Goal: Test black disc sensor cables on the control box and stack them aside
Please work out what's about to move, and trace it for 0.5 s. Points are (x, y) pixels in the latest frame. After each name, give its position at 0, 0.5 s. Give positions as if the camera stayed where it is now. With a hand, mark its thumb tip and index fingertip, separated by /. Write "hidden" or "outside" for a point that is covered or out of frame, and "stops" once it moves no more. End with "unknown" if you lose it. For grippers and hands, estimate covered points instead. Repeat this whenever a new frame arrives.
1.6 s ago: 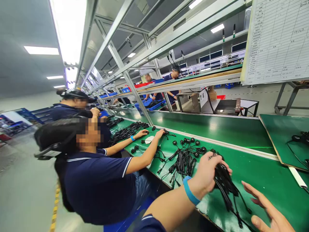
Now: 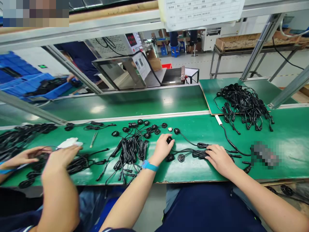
left hand: (173, 139)/(171, 135) (171, 169)/(168, 166)
right hand: (207, 155)/(206, 153) (200, 142)/(202, 142)

